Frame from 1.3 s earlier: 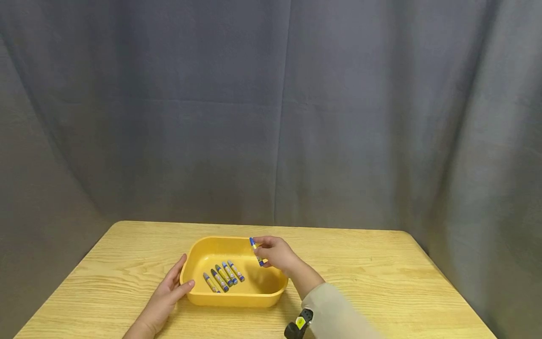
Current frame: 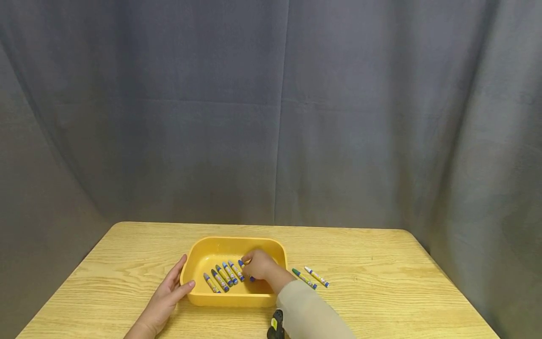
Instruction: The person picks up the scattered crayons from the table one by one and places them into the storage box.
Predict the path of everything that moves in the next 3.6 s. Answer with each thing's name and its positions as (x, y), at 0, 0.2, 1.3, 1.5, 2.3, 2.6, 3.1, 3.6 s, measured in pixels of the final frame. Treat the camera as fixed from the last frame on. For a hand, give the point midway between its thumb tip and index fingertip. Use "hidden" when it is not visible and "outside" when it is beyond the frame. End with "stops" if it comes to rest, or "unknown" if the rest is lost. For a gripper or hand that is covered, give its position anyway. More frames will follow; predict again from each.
white crayon with yellow wrapper: (317, 277) (317, 277) (317, 277) (317, 277) (316, 276) (316, 273) (305, 252) (276, 242)
right hand: (245, 260) (246, 254) (304, 253) (309, 257) (310, 269) (310, 266) (301, 244) (274, 234)

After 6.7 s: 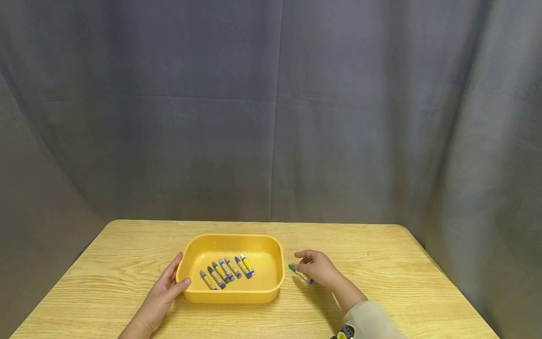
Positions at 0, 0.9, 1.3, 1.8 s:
green crayon with yellow wrapper: (301, 274) (300, 273) (298, 267) (288, 247)
right hand: (294, 255) (296, 267) (296, 259) (285, 239)

